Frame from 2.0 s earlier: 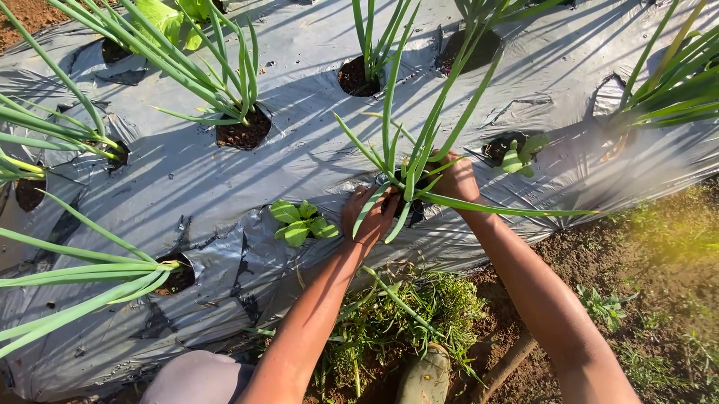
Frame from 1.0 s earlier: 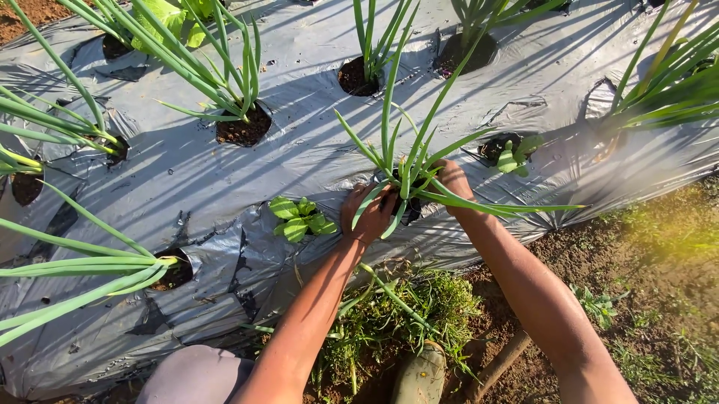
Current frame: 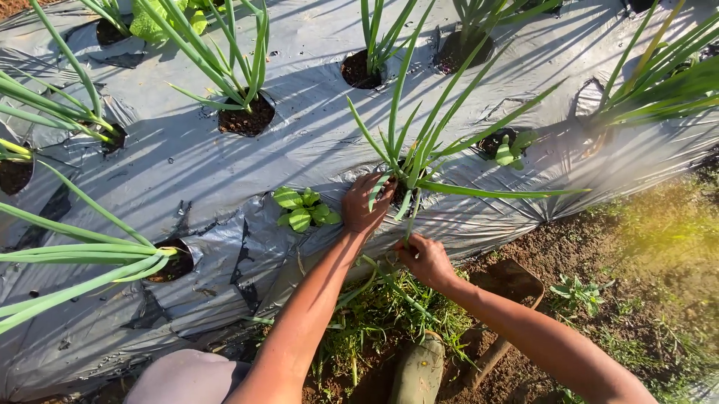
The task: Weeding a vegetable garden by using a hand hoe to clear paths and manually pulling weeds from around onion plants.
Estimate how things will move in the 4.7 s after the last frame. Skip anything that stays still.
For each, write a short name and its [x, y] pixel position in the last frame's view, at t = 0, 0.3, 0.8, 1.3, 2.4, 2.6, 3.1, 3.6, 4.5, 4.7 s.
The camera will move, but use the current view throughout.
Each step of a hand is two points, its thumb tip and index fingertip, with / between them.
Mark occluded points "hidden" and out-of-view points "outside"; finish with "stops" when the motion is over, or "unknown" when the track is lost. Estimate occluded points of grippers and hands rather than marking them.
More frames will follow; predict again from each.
curved wilted onion leaf: [409, 228] [380, 255] stops
left hand: [386, 183]/[384, 177] [390, 180]/[384, 168] [394, 183]/[389, 176] [399, 175]/[399, 168] [391, 194]/[393, 189] [392, 196]/[394, 191] [384, 175]/[388, 173] [385, 98]/[376, 85] [380, 79]/[375, 67] [379, 79]/[373, 67]
right hand: [395, 254]/[397, 249] [388, 256]/[402, 261] [406, 211]/[407, 191] [403, 209]/[405, 186] [414, 194]/[418, 195] [421, 190]/[422, 200] [420, 213]/[423, 208] [415, 92]/[414, 90] [379, 59]/[381, 52] [381, 53]/[383, 49]

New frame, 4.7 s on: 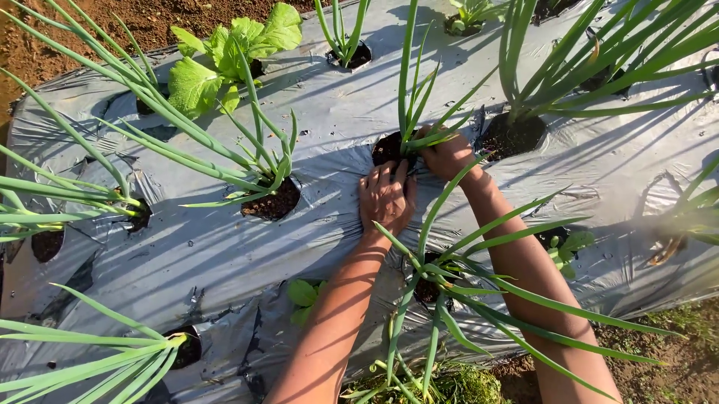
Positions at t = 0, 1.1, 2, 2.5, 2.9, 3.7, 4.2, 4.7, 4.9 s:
left hand: [411, 179]/[406, 164] [410, 180]/[403, 165] [409, 181]/[404, 166] [417, 197]/[414, 181] [396, 282]/[391, 270] [450, 393]/[448, 395] [455, 370]/[451, 377] outside outside
right hand: [416, 143]/[418, 138] [412, 144]/[412, 139] [419, 162]/[422, 159] [472, 228]/[470, 224] [473, 319]/[476, 315] outside outside outside outside

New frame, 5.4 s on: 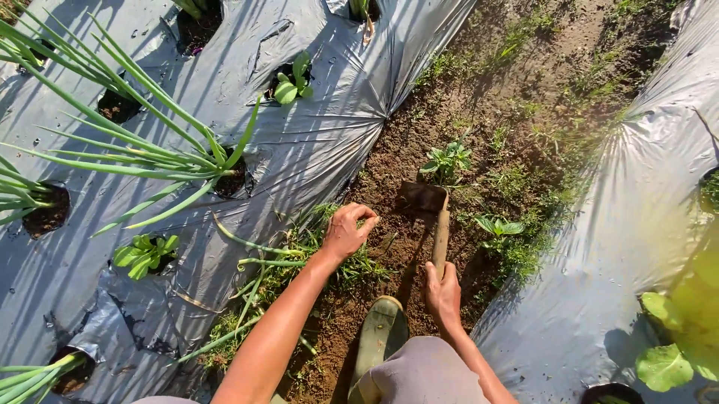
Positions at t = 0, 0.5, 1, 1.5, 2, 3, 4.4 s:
hand hoe with wooden handle: [440, 230] [495, 215] [478, 215] [481, 211] [486, 210] [477, 226] [476, 228]
thin grass strand: hidden hidden hidden [453, 180] [442, 192] [434, 212] [432, 232]
left hand: [372, 217]/[372, 219] [407, 200]/[409, 200] [434, 181]/[430, 171] [439, 182]/[440, 181] [428, 188]/[429, 188] [423, 214]/[423, 217] [416, 224]/[417, 224]
right hand: [429, 264]/[434, 268] [474, 236]/[477, 241] [457, 240]/[458, 249] [460, 242]/[461, 249] [461, 240]/[463, 247] [454, 251]/[455, 259] [454, 256]/[458, 262]

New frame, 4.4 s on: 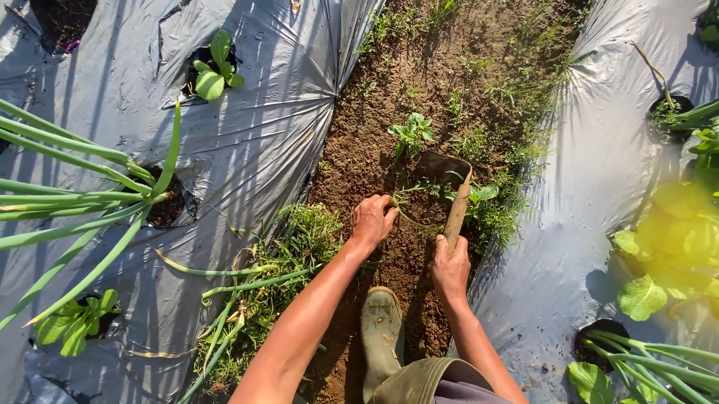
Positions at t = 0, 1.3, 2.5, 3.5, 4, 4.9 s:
hand hoe with wooden handle: [457, 204] [450, 214] [474, 223] [475, 212] [452, 224] [464, 188]
thin grass strand: [411, 215] [409, 216] [425, 221] [418, 233] [408, 208] [397, 198]
left hand: [394, 211]/[394, 211] [390, 212]/[389, 213] [410, 220]/[410, 219] [400, 224]/[399, 225] [395, 223]/[395, 223] [389, 193]/[386, 195]
right hand: [440, 238]/[444, 242] [433, 250]/[435, 254] [455, 256]/[456, 262] [457, 244]/[457, 249] [435, 260]/[437, 263] [443, 215]/[444, 220]

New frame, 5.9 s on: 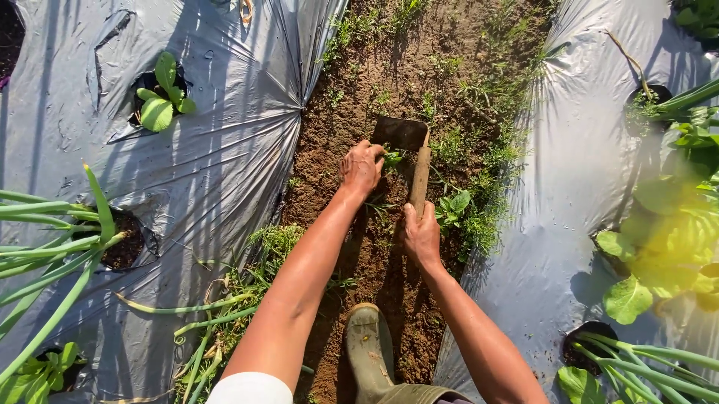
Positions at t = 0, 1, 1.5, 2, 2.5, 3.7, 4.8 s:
hand hoe with wooden handle: [420, 171] [431, 174] [422, 184] [430, 179] [422, 182] [410, 237] [407, 199]
small broadleaf weed: [390, 158] [383, 157] [380, 162] [380, 163] [377, 162] [373, 192] [334, 216]
left hand: [381, 161]/[384, 157] [374, 171]/[380, 165] [370, 176]/[374, 169] [368, 176]/[373, 169] [365, 174]/[370, 166] [365, 204]/[369, 198] [330, 232]/[335, 228]
right hand: [409, 207]/[413, 207] [415, 206]/[418, 212] [408, 221]/[410, 225] [414, 212]/[415, 218] [409, 215]/[413, 218] [398, 277]/[404, 274] [393, 236]/[399, 241]

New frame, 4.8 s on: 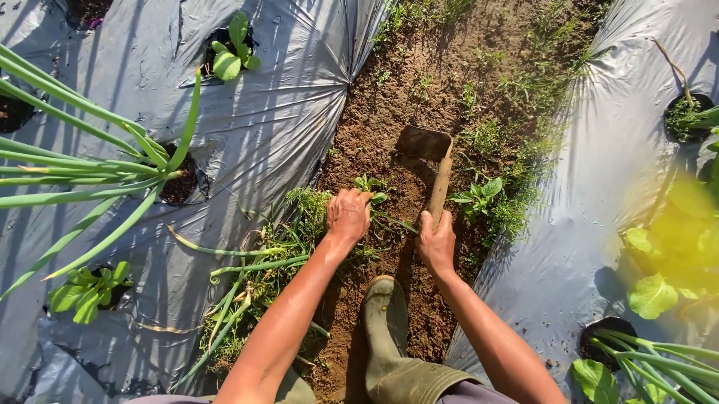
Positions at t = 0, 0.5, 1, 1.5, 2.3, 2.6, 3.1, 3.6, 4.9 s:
hand hoe with wooden handle: [442, 180] [422, 206] [412, 186] [387, 174] [363, 219] [358, 226] [351, 230] [355, 229] [372, 207]
pile of pulled weeds: [279, 258] [279, 258] [279, 258] [279, 258] [279, 258] [284, 265] [262, 272] [279, 267] [387, 121]
small broadleaf weed: [371, 187] [368, 187] [343, 163] [347, 171] [336, 203] hidden hidden hidden hidden
left hand: [364, 203]/[369, 200] [363, 201]/[367, 198] [336, 167]/[336, 157] [336, 162]/[335, 160] [322, 208]/[324, 207] [304, 227]/[305, 225] [274, 299]/[266, 303] [290, 294]/[256, 310] [320, 292]/[312, 264]
right hand: [425, 213]/[428, 220] [410, 244]/[415, 245] [400, 224]/[405, 223] [378, 212]/[382, 210] [366, 263]/[373, 251] [362, 269]/[368, 258] [351, 275]/[359, 266] [358, 274]/[362, 267] [377, 257]/[383, 241]

